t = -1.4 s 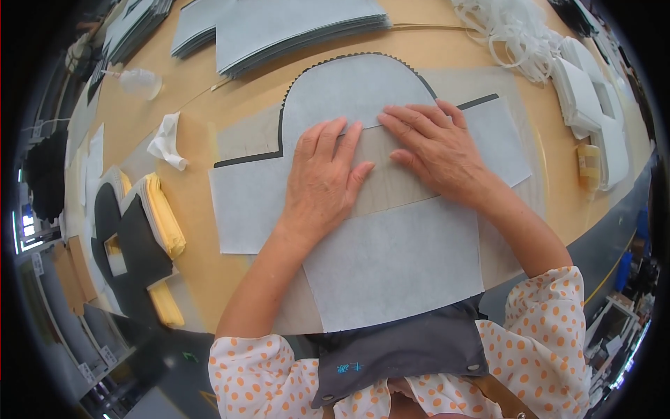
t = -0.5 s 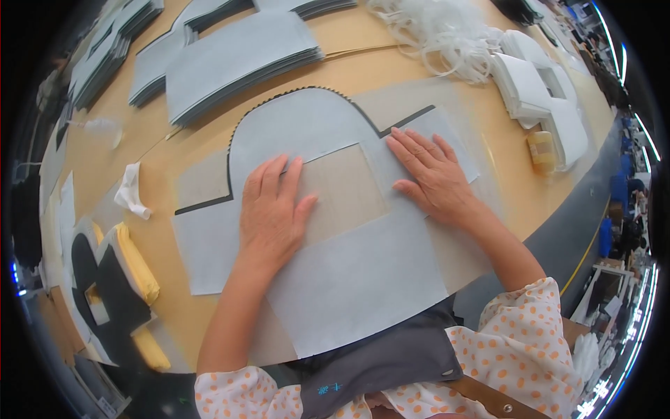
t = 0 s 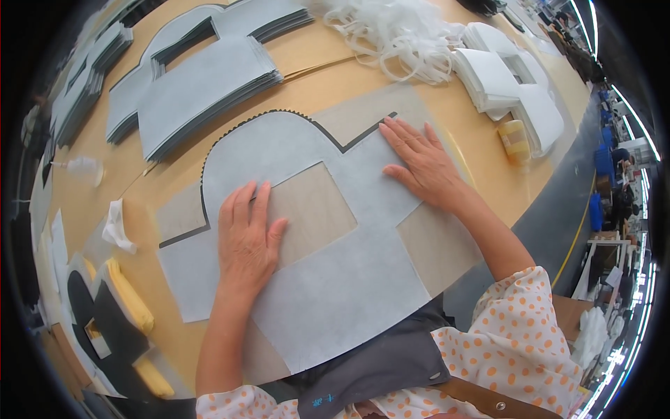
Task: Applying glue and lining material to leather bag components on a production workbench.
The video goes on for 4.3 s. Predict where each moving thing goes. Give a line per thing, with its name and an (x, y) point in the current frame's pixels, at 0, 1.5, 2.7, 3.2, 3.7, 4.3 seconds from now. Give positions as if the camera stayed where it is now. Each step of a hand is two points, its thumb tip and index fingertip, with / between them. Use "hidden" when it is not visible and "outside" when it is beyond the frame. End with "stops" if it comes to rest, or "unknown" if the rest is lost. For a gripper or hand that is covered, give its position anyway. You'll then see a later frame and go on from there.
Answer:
left hand: (282, 221)/(266, 187) (280, 222)/(258, 187) (220, 255)/(179, 235) (262, 250)/(227, 217) (301, 293)/(275, 251) (324, 314)/(308, 275)
right hand: (387, 169)/(385, 126) (395, 160)/(398, 123) (410, 149)/(410, 113) (328, 211)/(315, 155) (342, 278)/(318, 222) (351, 306)/(323, 259)

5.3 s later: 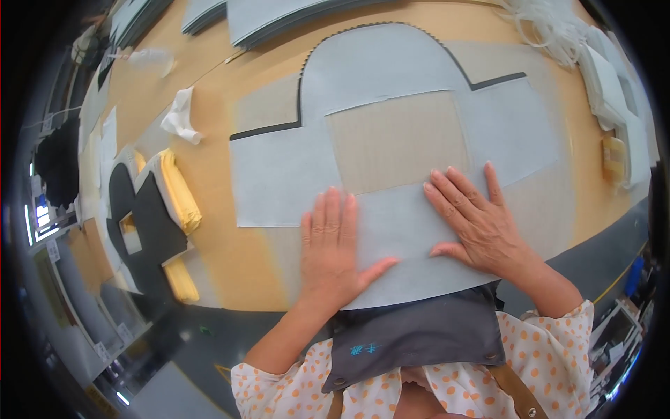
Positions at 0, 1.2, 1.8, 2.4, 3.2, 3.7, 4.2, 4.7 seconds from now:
left hand: (389, 260)/(347, 198) (388, 261)/(367, 198) (400, 308)/(409, 274) (405, 254)/(399, 207) (404, 257)/(399, 207) (400, 207)/(383, 146) (398, 122)/(382, 76) (372, 75)/(361, 43)
right hand: (433, 251)/(430, 186) (435, 273)/(430, 224) (435, 307)/(427, 266) (425, 252)/(417, 194) (454, 178)/(466, 112) (452, 144)/(462, 79) unknown

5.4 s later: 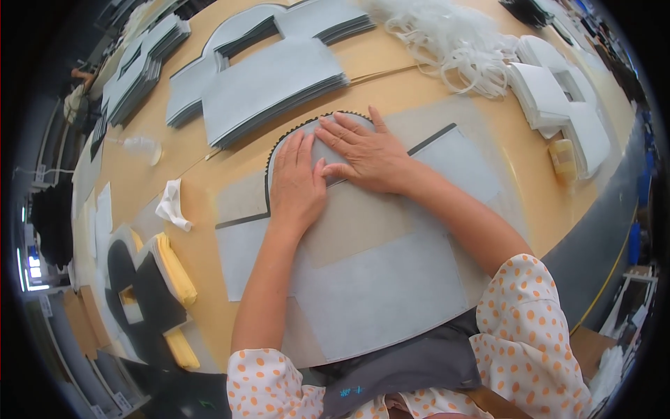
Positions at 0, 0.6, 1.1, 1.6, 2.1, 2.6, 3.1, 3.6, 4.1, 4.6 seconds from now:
amber glue squeeze bottle with yellow tape: (562, 159) (562, 159) (562, 159) (562, 159) (562, 159) (561, 157) (560, 154) (584, 162) (589, 161) (565, 143)
left hand: (321, 163)/(310, 136) (321, 169)/(300, 134) (332, 186)/(312, 149) (318, 239)/(288, 202) (307, 247)/(275, 211) (304, 266)/(261, 229) (420, 220)/(412, 177) (444, 208)/(437, 161) (471, 175)/(456, 131) (347, 230)/(310, 182)
right hand: (325, 172)/(323, 126) (365, 145)/(362, 97) (376, 196)/(368, 142) (379, 211)/(369, 156) (385, 203)/(376, 151) (537, 159)/(551, 129) (556, 158)/(564, 146) (584, 156)/(580, 151) (608, 171)/(591, 145) (593, 160)/(565, 121)

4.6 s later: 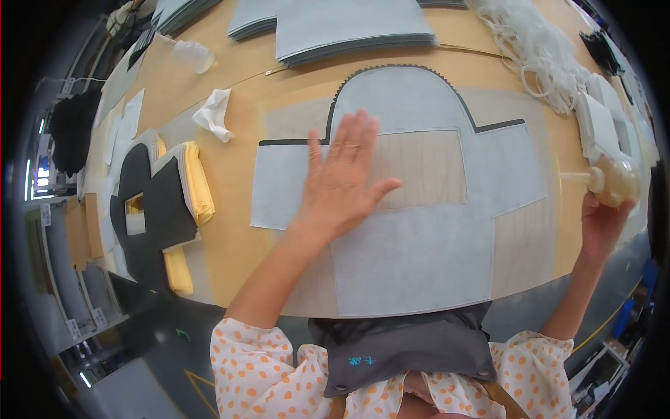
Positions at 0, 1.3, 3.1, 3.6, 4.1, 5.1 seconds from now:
amber glue squeeze bottle with yellow tape: (612, 180) (309, 97) (258, 133) (294, 130) (332, 133) (377, 137)
left hand: (398, 183)/(375, 123) (286, 249)/(261, 206) unknown
right hand: (630, 206)/(615, 162) (348, 89)/(355, 50) (290, 159)/(306, 74) (322, 156)/(338, 78) (345, 165)/(379, 77) (378, 182)/(417, 93)

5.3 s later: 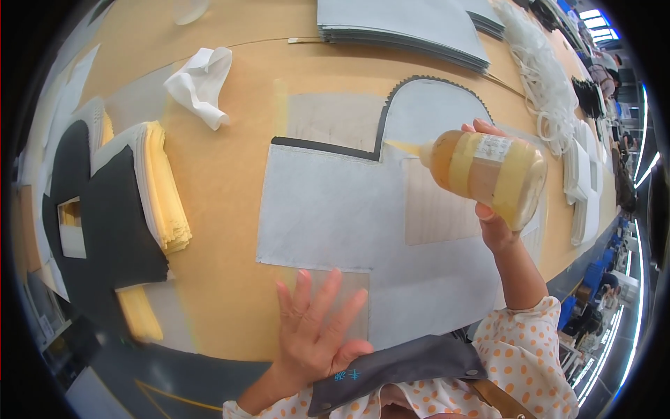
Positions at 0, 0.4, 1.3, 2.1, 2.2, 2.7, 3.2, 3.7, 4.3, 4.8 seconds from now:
amber glue squeeze bottle with yellow tape: (485, 171) (485, 152) (493, 111) (515, 106) (518, 106) (533, 117) (542, 128) (548, 143) (553, 163) (553, 180)
left hand: (372, 346)/(355, 293) (387, 348)/(374, 296) (391, 339)/(377, 291) (392, 337)/(378, 290) unknown
right hand: (470, 216)/(515, 132) (472, 191)/(515, 114) (473, 137)/(519, 86) (508, 119)/(532, 90) (511, 119)/(534, 91) (524, 127)/(544, 106) (539, 137)/(555, 119) (547, 152)/(561, 132) (552, 173)/(564, 150) (553, 191)/(566, 167)

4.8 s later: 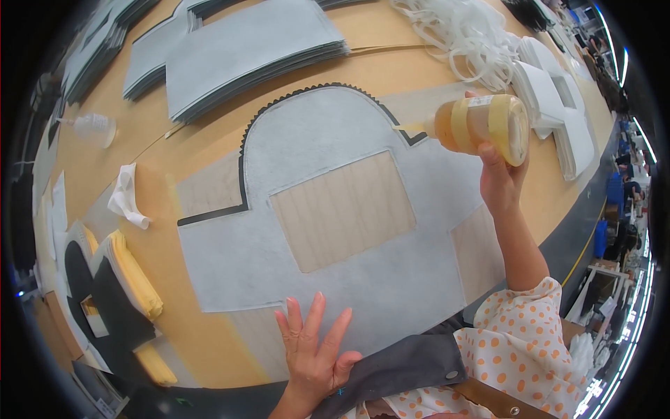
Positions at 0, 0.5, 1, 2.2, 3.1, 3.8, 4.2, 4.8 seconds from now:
amber glue squeeze bottle with yellow tape: (479, 127) (494, 150) (491, 190) (530, 142) (457, 87) (551, 153) (550, 180) (565, 207)
left hand: (361, 354)/(345, 315) (370, 351)/(352, 312) (376, 344)/(358, 307) (380, 344)/(358, 309) (378, 344)/(359, 307) (389, 366)/(370, 325) (402, 367)/(382, 331) (450, 325)/(470, 288)
right hand: (480, 142)/(496, 102) (495, 172)/(506, 117) (470, 243)/(503, 172) (535, 154)/(539, 129) (448, 106)/(466, 65) (563, 139)/(542, 134) (540, 170)/(554, 154) (505, 281)/(490, 263)

